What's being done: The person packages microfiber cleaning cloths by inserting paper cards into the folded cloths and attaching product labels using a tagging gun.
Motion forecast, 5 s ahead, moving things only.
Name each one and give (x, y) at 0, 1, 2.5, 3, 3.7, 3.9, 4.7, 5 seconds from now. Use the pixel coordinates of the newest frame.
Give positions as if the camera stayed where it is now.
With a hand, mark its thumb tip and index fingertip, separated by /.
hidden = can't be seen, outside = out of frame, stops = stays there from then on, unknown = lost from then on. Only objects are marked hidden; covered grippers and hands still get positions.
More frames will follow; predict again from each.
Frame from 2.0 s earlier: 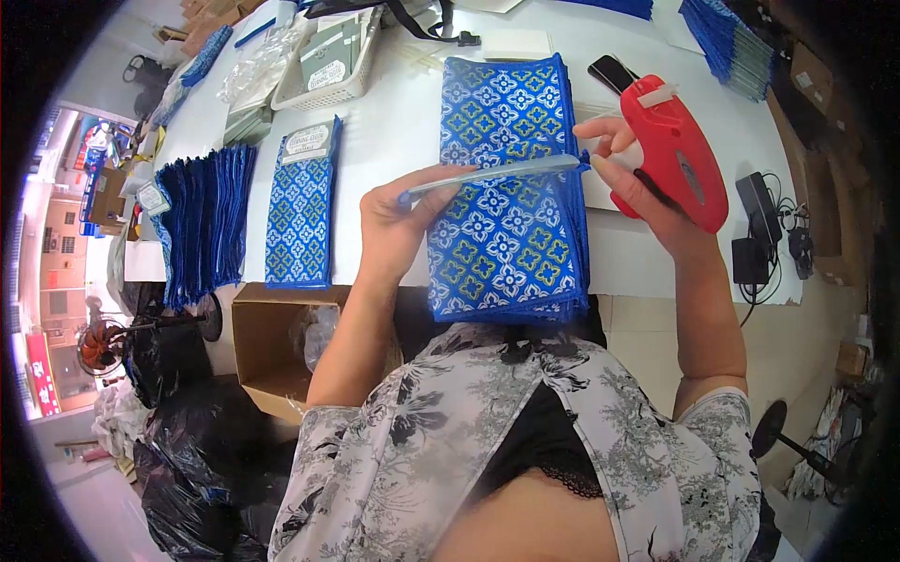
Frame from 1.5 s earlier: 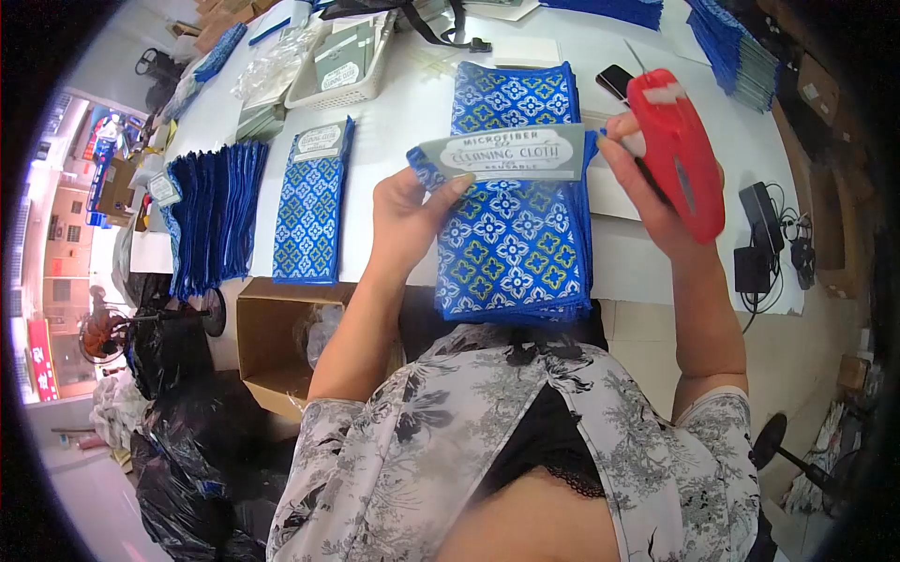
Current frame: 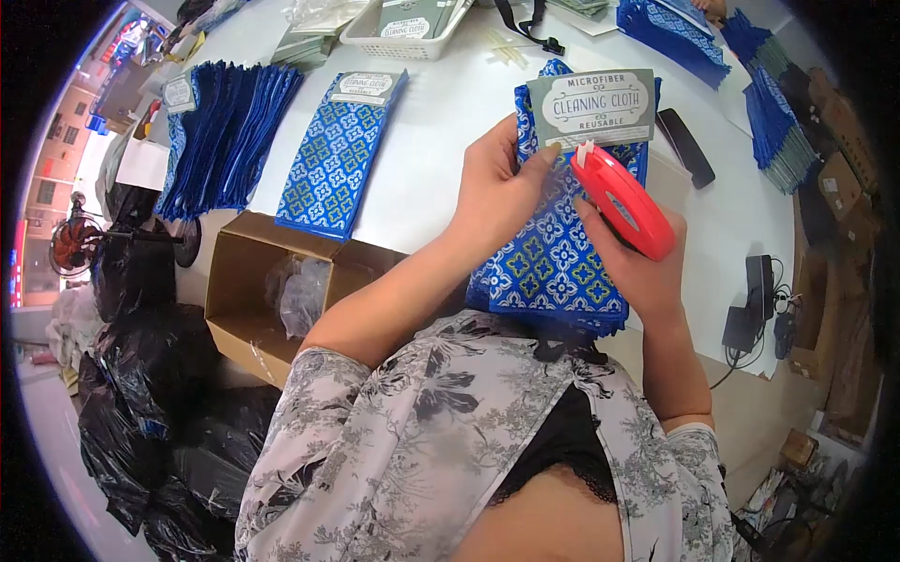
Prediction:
red tagging gun: (623, 201) (616, 196) (630, 220) (698, 238) (720, 160) (700, 161) (674, 230) (664, 232)
blue patterned cloth: (562, 218) (560, 223) (570, 234) (563, 202) (579, 225) (569, 236) (559, 245) (556, 242)
cleaning cloth label card: (593, 107) (590, 108) (634, 148) (566, 91) (601, 144) (590, 166) (567, 174) (565, 174)
left hand: (560, 150)/(560, 125) (557, 151)/(558, 125) (567, 176)/(562, 135) (532, 135)/(526, 96) (550, 138)/(527, 72) (595, 183)/(590, 143) (584, 193)/(589, 170) (579, 190)/(585, 163)
right hand: (586, 210)/(594, 196) (582, 210)/(592, 196) (597, 237)/(609, 220) (643, 232)/(656, 209) (660, 159)/(678, 142) (636, 170)/(653, 154) (644, 234)/(654, 218) (639, 248)/(647, 228)

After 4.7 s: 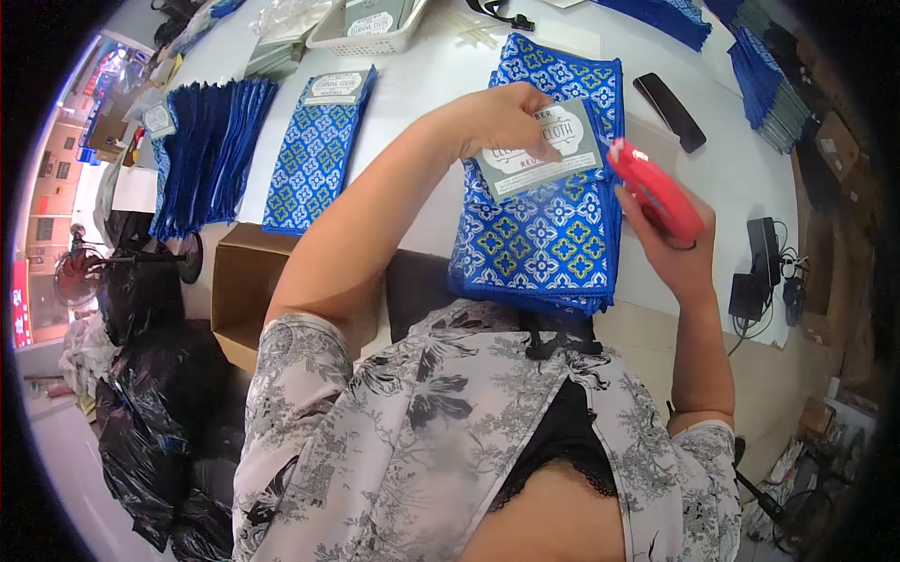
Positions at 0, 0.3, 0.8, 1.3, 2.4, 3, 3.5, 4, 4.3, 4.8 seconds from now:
red tagging gun: (657, 194) (648, 197) (645, 194) (644, 193) (642, 206) (653, 207) (716, 215) (679, 202) (687, 211) (687, 211)
blue patterned cloth: (537, 222) (536, 219) (537, 217) (539, 218) (541, 230) (539, 219) (532, 188) (530, 191) (519, 198) (420, 80)
cleaning cloth label card: (537, 148) (538, 147) (541, 150) (543, 150) (574, 165) (596, 140) (551, 87) (570, 98) (592, 103) outside
left hand: (555, 165)/(561, 141) (552, 163)/(558, 134) (556, 163)/(559, 128) (555, 166)/(562, 127) (567, 167)/(575, 136) (568, 154)/(573, 110) (529, 106)/(521, 66) (530, 116)/(534, 78) (530, 121)/(536, 85) (366, 247)/(384, 157)
right hand: (624, 201)/(634, 182) (622, 216)/(630, 195) (618, 211)/(626, 192) (618, 210)/(627, 196) (618, 223)/(623, 205) (636, 233)/(642, 206) (688, 226)/(699, 207) (680, 225)/(700, 208) (652, 127)/(666, 78) outside

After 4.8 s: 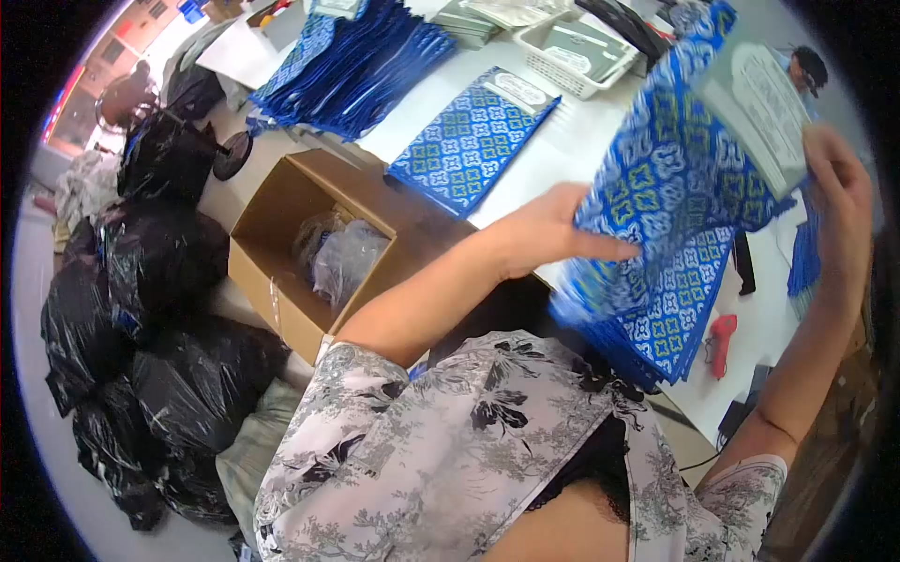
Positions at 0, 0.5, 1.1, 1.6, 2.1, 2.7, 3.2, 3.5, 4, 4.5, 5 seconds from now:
blue patterned cloth: (668, 176) (478, 128) (486, 140) (488, 148) (475, 135) (485, 138) stops
cleaning cloth label card: (759, 110) (540, 58) (537, 85) (542, 87) (529, 84) (524, 95) stops
blue patterned cloth: (682, 302) (682, 302) (682, 302) (682, 302) (682, 302) (682, 302) (682, 302) (735, 299) (753, 306) (768, 314) (739, 301)
cleaning cloth label card: hidden hidden hidden hidden hidden hidden (714, 296) (714, 296) (716, 294) (781, 283) (730, 276)
left hand: (628, 270)/(643, 214) (406, 161)/(412, 153) (412, 153)/(411, 149) (387, 193)/(377, 177) (483, 200)/(475, 164) (602, 218)/(610, 205) (680, 205)/(662, 176) (686, 192)/(676, 169) (695, 182)/(698, 170) (698, 196)/(705, 192) (685, 188)/(683, 177)
right hand: (801, 142)/(792, 128) (553, 51)/(564, 58) (552, 83)/(558, 82) (560, 89)/(565, 83) (553, 87)/(544, 68) (728, 223)/(725, 203) (732, 289)/(736, 275) (698, 314)/(720, 285) (691, 327)/(701, 304) (769, 310)/(777, 298) (702, 296)/(716, 272)

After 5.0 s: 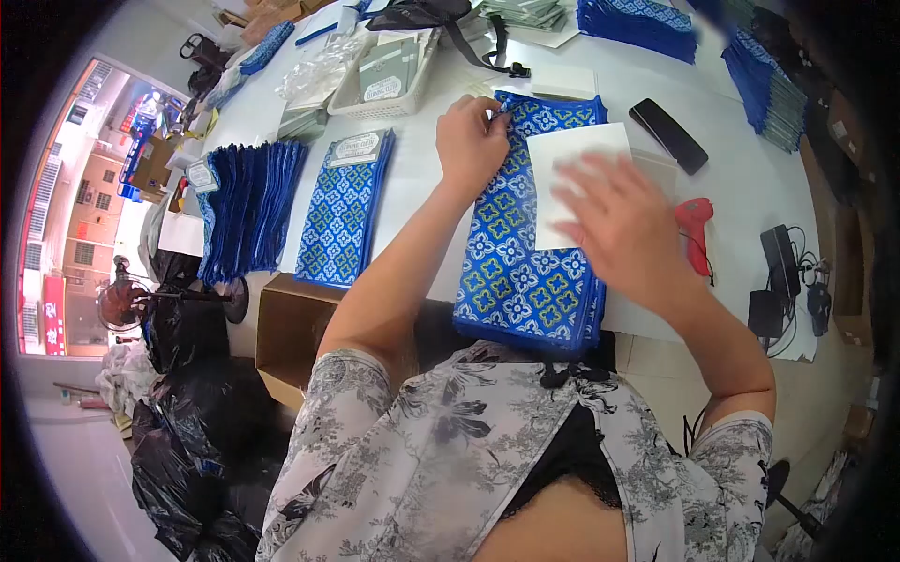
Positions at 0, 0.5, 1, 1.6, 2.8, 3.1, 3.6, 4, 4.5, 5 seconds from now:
blue patterned cloth: (527, 232) (521, 219) (507, 189) (513, 194) (517, 199) (521, 200) (518, 204) (520, 207) (517, 208) (527, 214)
cleaning cloth label card: (579, 183) (594, 183) (566, 54) (563, 63) (545, 56) (545, 58) (546, 98) (544, 107) (540, 111) (551, 107)
left hand: (506, 121)/(497, 113) (522, 113)/(518, 104) (510, 96)/(491, 83) (504, 97)/(498, 93) (497, 90)/(500, 73) (501, 92)/(503, 72) (496, 100)/(512, 87) (499, 101)/(516, 78) (480, 114)/(505, 107) (520, 128)/(524, 105)
right hand: (565, 231)/(565, 190) (621, 147)/(617, 115) (632, 52)/(623, 35) (604, 85)/(601, 67) (585, 93)/(591, 96) (589, 101)/(597, 102) (591, 108)/(583, 102) (604, 109)/(599, 108) (611, 92)/(595, 72) (591, 109)/(592, 98)

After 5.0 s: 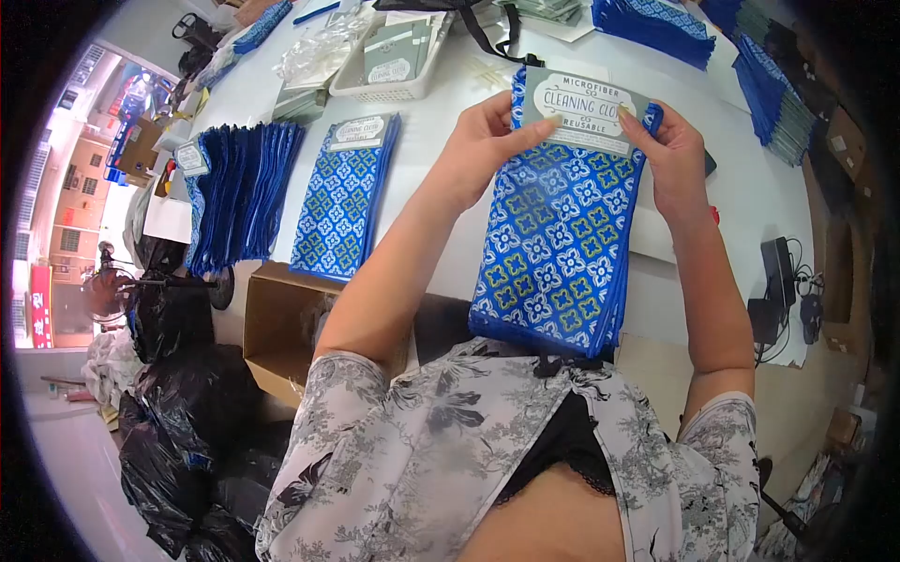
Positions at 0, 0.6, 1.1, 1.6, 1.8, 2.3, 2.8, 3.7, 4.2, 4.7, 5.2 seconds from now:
red tagging gun: (714, 215) (714, 215) (714, 215) (714, 215) (714, 215) (714, 215) (714, 215) (731, 212) (682, 175) (671, 130) (671, 167)
cleaning cloth label card: (584, 110) (566, 116) (562, 117) (546, 109) (544, 101) (557, 90) (562, 109) (561, 114) (553, 115) (563, 115) (550, 140)
left hand: (552, 128)/(554, 104) (541, 136)/(543, 129) (538, 135)/(536, 136) (529, 133)/(533, 125) (525, 125)/(526, 116) (529, 116)/(533, 106) (537, 129)/(539, 122) (529, 140)/(533, 121) (527, 157)/(524, 126) (532, 144)/(529, 113) (576, 155)/(577, 135)
right hand: (621, 115)/(620, 104) (716, 154)/(706, 135) (693, 240)/(693, 223) (655, 190)/(650, 173) (646, 192)/(643, 173) (666, 197)/(661, 181) (688, 226)/(684, 212) (722, 228)/(728, 233) (650, 182)/(658, 159) (615, 141)/(631, 117) (642, 171)/(651, 153)

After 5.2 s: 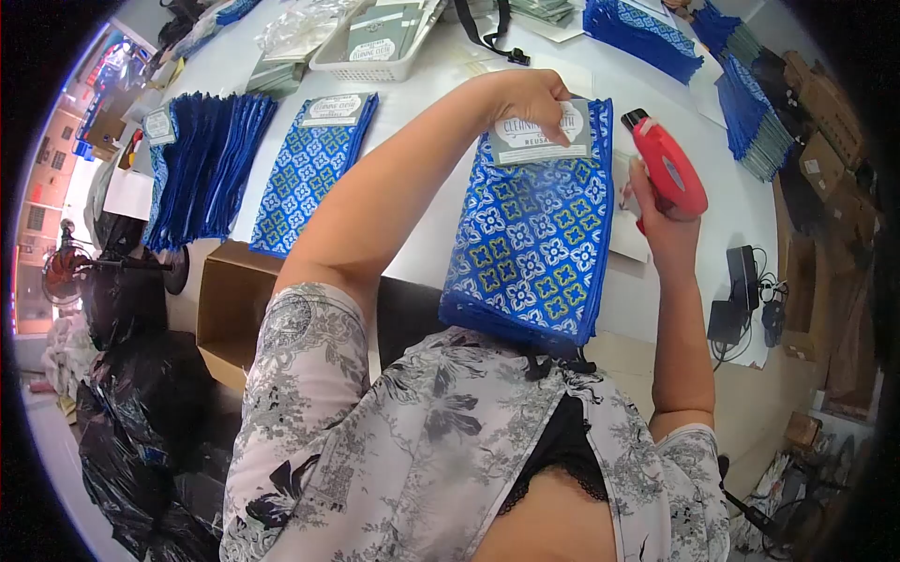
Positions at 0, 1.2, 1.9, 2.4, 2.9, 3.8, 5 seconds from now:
red tagging gun: (668, 167) (624, 182) (619, 192) (625, 211) (700, 183) (616, 202) (563, 210)
cleaning cloth label card: (540, 131) (539, 133) (552, 158) (566, 162) (589, 149) (557, 123) (567, 129)
left hand: (566, 148)/(566, 129) (563, 149)/(572, 129) (573, 158)/(585, 136) (583, 159)/(587, 128) (585, 167)/(585, 131) (526, 152)/(522, 131) (530, 167)/(521, 157)
right hand: (632, 170)/(641, 154) (603, 199)/(614, 177) (599, 203)/(610, 189) (610, 205)/(624, 193) (635, 163)/(650, 141) (602, 192)/(615, 170) (571, 212)/(583, 181)

